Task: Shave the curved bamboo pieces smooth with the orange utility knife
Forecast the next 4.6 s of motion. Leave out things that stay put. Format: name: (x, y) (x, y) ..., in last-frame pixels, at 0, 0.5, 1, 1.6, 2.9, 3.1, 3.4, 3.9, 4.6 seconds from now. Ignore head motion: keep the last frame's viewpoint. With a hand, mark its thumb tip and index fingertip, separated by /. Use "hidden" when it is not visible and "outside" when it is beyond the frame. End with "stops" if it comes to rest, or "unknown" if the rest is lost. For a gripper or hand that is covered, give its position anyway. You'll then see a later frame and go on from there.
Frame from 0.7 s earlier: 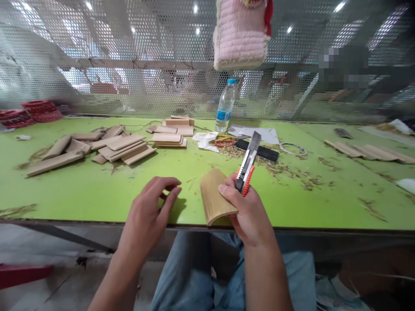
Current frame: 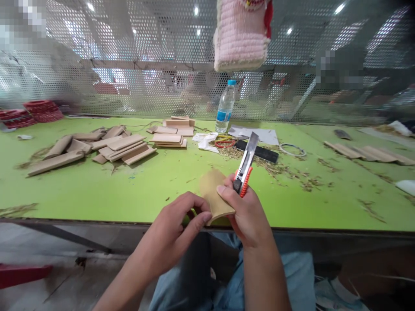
left hand: (207, 214)/(207, 218) (197, 206)/(200, 205) (206, 215)/(207, 221) (210, 217)/(210, 216) (208, 216)/(210, 218) (210, 215)/(211, 219) (209, 215)/(209, 220) (203, 215)/(207, 214) (203, 220)/(208, 219)

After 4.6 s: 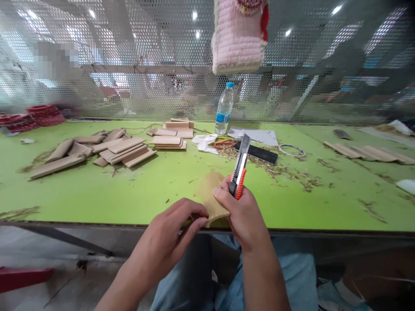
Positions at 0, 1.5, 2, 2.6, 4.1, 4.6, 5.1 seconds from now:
left hand: (202, 221)/(207, 220) (201, 215)/(203, 217) (194, 210)/(198, 212) (199, 216)/(203, 214) (205, 211)/(207, 210) stops

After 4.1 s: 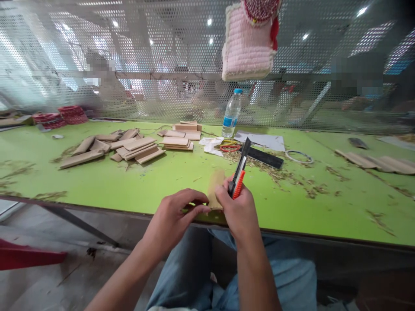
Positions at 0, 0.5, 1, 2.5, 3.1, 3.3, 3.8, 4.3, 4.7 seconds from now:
left hand: (207, 207)/(209, 206) (206, 206)/(209, 206) (208, 207)/(209, 205) (201, 196)/(202, 201) (203, 214)/(207, 212) (202, 215)/(206, 213) (203, 211)/(204, 213) (195, 208)/(204, 203) (202, 213)/(206, 212)

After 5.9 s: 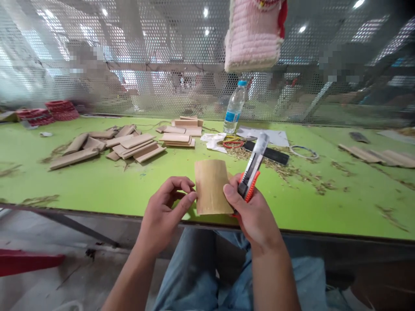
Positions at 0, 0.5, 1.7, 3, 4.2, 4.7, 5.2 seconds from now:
curved bamboo piece: (212, 187) (203, 190) (192, 197) (208, 198) (203, 206) (196, 192) (195, 192)
orange utility knife: (252, 169) (244, 174) (242, 174) (240, 181) (236, 188) (218, 180) (216, 178)
left hand: (194, 194)/(189, 196) (194, 195)/(188, 178) (177, 180)/(197, 182) (212, 210)/(220, 197) (217, 198)/(218, 179) (212, 189)/(214, 188) (216, 184)/(211, 193)
right hand: (225, 187)/(233, 198) (218, 192)/(227, 200) (221, 185)/(218, 185) (227, 183)/(221, 177) (224, 187)/(220, 184) (216, 185)/(230, 192) (210, 183)/(227, 186)

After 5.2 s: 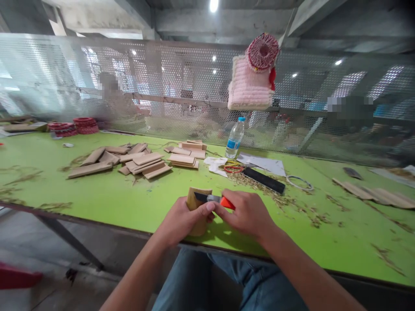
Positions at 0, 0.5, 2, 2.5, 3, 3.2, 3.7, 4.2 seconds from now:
orange utility knife: (217, 200) (215, 199) (214, 198) (212, 196) (217, 186) (222, 182) (212, 196) (212, 195)
left hand: (217, 205)/(212, 214) (217, 206)/(210, 217) (215, 203)/(212, 195) (217, 203)/(209, 215) (210, 194)/(211, 197) (213, 197)/(212, 189) (215, 200)/(212, 206) (215, 196)/(210, 206)
right hand: (212, 204)/(227, 209) (209, 203)/(226, 208) (217, 200)/(223, 202) (218, 199)/(218, 198) (220, 187)/(225, 195) (222, 187)/(227, 194) (218, 198)/(222, 202) (217, 194)/(221, 201)

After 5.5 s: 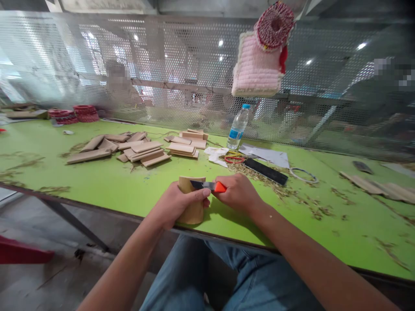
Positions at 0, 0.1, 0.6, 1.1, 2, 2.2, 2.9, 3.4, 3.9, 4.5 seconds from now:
orange utility knife: (211, 186) (211, 186) (216, 175) (211, 186) (213, 184) (212, 184) (212, 183) (211, 184) (213, 184) (217, 174)
left hand: (212, 191)/(207, 196) (212, 190)/(208, 196) (210, 185)/(205, 191) (212, 187)/(207, 198) (216, 188)/(209, 199) (217, 189)/(209, 198) (219, 187)/(210, 199) (217, 186)/(209, 198) (218, 186)/(209, 196) (215, 181)/(208, 196)
right hand: (214, 188)/(217, 192) (214, 188)/(217, 192) (217, 178)/(222, 187) (215, 186)/(218, 190) (216, 184)/(220, 189) (216, 184)/(220, 188) (217, 184)/(220, 189) (217, 184)/(220, 188) (216, 185)/(219, 189) (219, 177)/(224, 186)

